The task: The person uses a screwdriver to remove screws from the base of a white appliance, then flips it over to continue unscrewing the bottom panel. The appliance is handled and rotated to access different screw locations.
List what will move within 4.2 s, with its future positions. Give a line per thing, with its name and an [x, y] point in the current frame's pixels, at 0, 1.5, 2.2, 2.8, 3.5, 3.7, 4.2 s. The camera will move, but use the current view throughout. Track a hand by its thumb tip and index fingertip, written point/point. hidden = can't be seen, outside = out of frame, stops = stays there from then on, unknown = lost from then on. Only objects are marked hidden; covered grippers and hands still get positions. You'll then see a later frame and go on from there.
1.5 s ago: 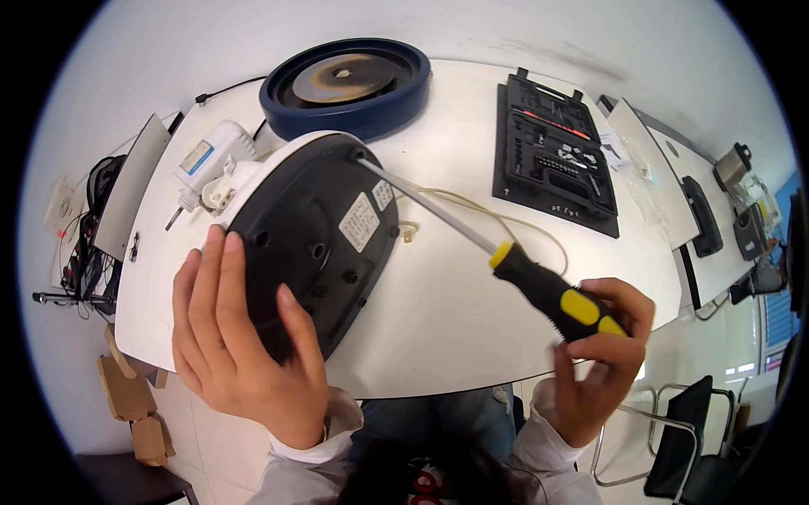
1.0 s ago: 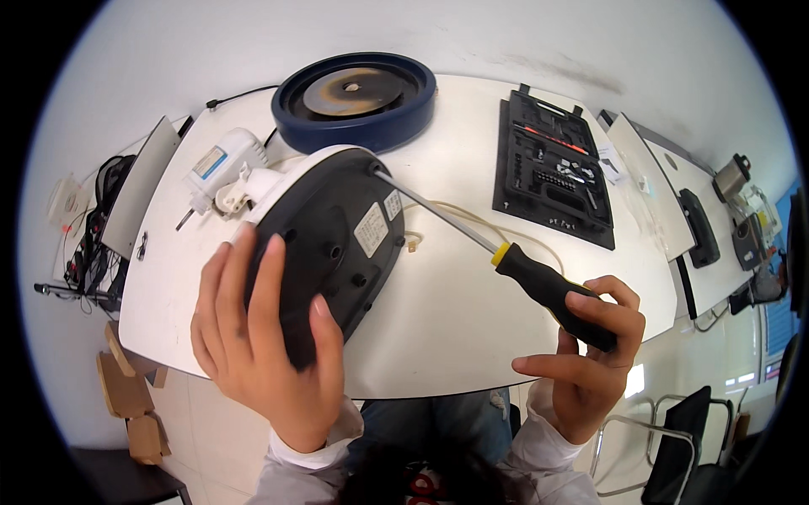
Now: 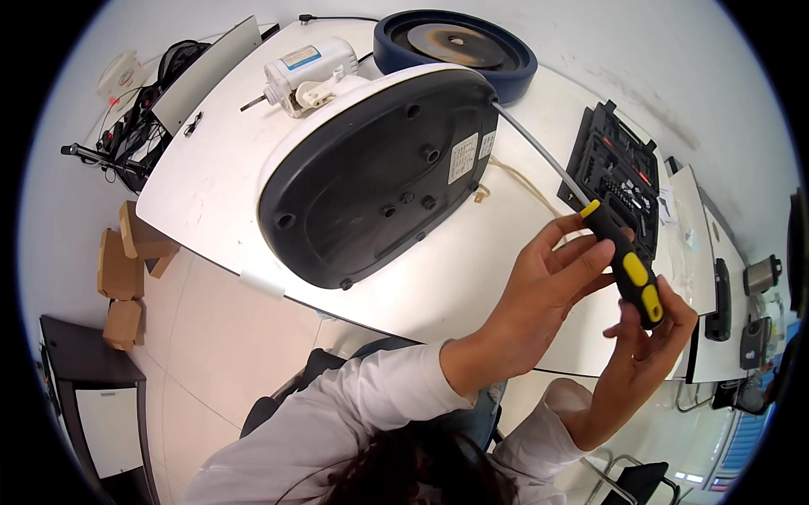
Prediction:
left hand: [608, 236]/[609, 220] [613, 238]/[625, 226] [607, 225]/[613, 208] [604, 215]/[606, 195] [602, 207]/[609, 186] [610, 206]/[610, 177] [602, 232]/[591, 223]
right hand: [640, 303]/[652, 290] [628, 306]/[655, 287] [635, 308]/[652, 278] [628, 295]/[647, 271] [619, 305]/[634, 271] [654, 315]/[656, 285] [626, 303]/[668, 280]

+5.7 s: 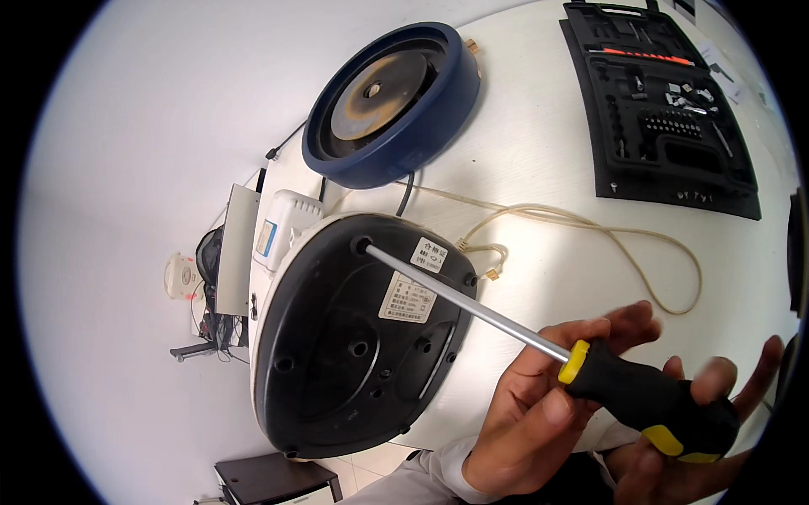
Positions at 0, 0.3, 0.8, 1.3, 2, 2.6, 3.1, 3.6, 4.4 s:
black and yellow screwdriver: [583, 367] [585, 343] [585, 356] [585, 370] [604, 358] [618, 361] [784, 326] hidden [687, 62]
small silver screw: hidden hidden hidden hidden [368, 246] [371, 252] [553, 148] [659, 191] [643, 202]
left hand: [557, 397]/[607, 304] [538, 394]/[592, 299] [553, 384]/[593, 309] [542, 411]/[566, 312] unknown
right hand: [634, 457]/[756, 381] [719, 438]/[769, 304] [650, 453]/[746, 324] unknown

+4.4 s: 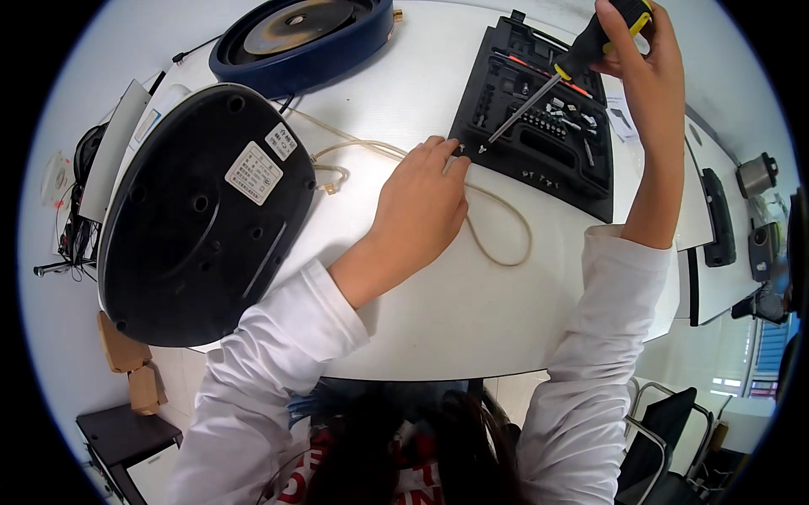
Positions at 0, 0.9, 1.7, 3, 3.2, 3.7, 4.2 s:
black and yellow screwdriver: [568, 66] [551, 70] [547, 75] [627, 41] [665, 18] [597, 295] [450, 279]
left hand: [455, 188]/[464, 160] [457, 187]/[466, 154] [458, 187]/[472, 151] [458, 189]/[470, 149] [467, 191]/[487, 153] [215, 350]/[166, 344] [204, 305]/[153, 281]
right hand: [607, 1]/[624, 1] [577, 16]/[591, 5] [573, 11]/[594, 8] [692, 4]/[698, 5] unknown

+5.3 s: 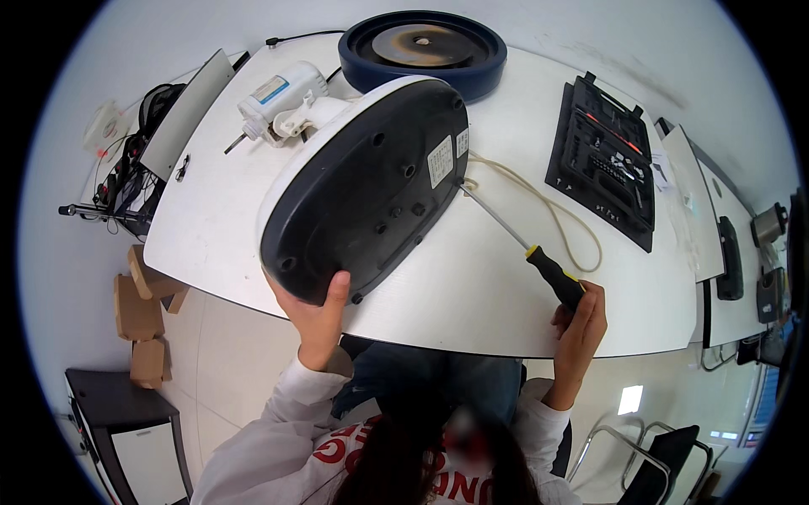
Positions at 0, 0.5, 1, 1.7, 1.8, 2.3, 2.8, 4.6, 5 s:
left hand: [344, 272]/[280, 236] [346, 275]/[281, 236] [347, 271]/[284, 235] [345, 272]/[284, 232] [344, 271]/[284, 232] [342, 269]/[283, 231] [361, 268]/[329, 236] [327, 273]/[292, 232] [328, 272]/[294, 231]
right hand: [594, 290]/[581, 280] [600, 291]/[591, 274] [590, 293]/[584, 281] [575, 300]/[586, 281] [574, 301]/[585, 282] [574, 297]/[589, 276] [567, 277]/[588, 273] [581, 278]/[589, 269] [574, 283]/[592, 267]

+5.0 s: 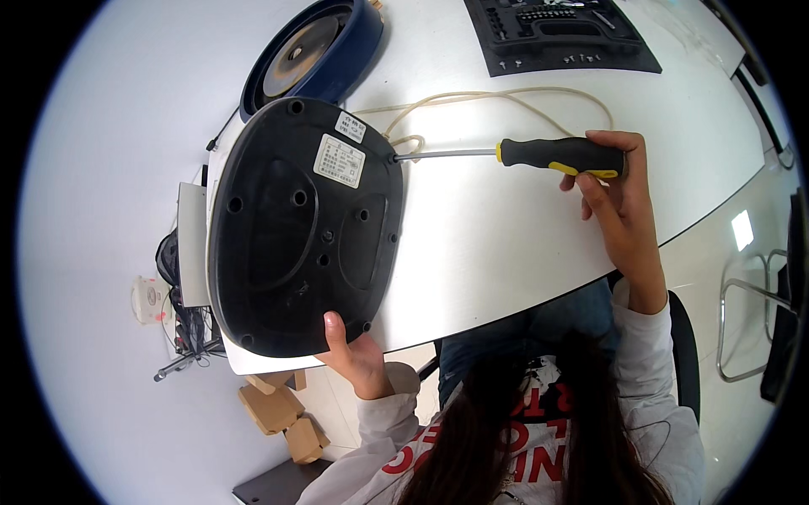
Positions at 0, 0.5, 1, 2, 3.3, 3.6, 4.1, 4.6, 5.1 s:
black and yellow screwdriver: [507, 153] [509, 159] [508, 160] [489, 193] [493, 203] [493, 199] [498, 193] [500, 191] [499, 186]
white fan with black base panel: [302, 226] [302, 227] [303, 225] [296, 240] [292, 246] stops
left hand: [331, 315]/[294, 296] [329, 315]/[302, 292] [330, 313]/[291, 294] [317, 328]/[276, 304] [496, 223]/[531, 200] [512, 212]/[544, 195] [525, 205]/[560, 189] [516, 214]/[545, 185] [519, 218]/[540, 189]
right hand: [582, 172]/[594, 137] [586, 172]/[586, 138] [590, 165]/[580, 153] [568, 243]/[558, 247] [570, 261]/[582, 212] [583, 259]/[587, 198] [590, 242]/[584, 205] [586, 242]/[585, 209] [588, 232]/[581, 194]

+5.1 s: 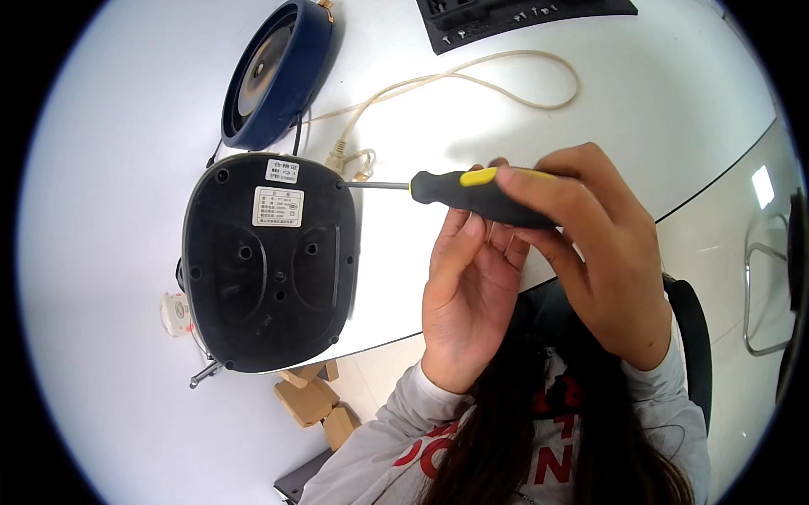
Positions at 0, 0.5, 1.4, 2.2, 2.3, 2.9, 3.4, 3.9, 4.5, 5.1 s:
black and yellow screwdriver: [422, 187] [424, 188] [424, 185] [424, 198] [423, 198] [437, 191] [456, 191] [459, 183] [461, 188] [454, 184]
left hand: [449, 219]/[487, 176] [442, 213]/[493, 176] [452, 210]/[488, 170] [428, 207]/[470, 162] [433, 207]/[470, 165] [457, 206]/[474, 167] [463, 204]/[491, 162] [465, 208]/[481, 160] [459, 214]/[481, 164] [462, 203]/[480, 164]
right hand: [539, 225]/[518, 182] [536, 230]/[533, 175] [544, 226]/[510, 193] [527, 256]/[515, 205] [528, 252]/[527, 188] [533, 228]/[534, 167] [562, 231]/[532, 190] [546, 219]/[546, 174] [549, 204]/[553, 173] [541, 196]/[552, 130]

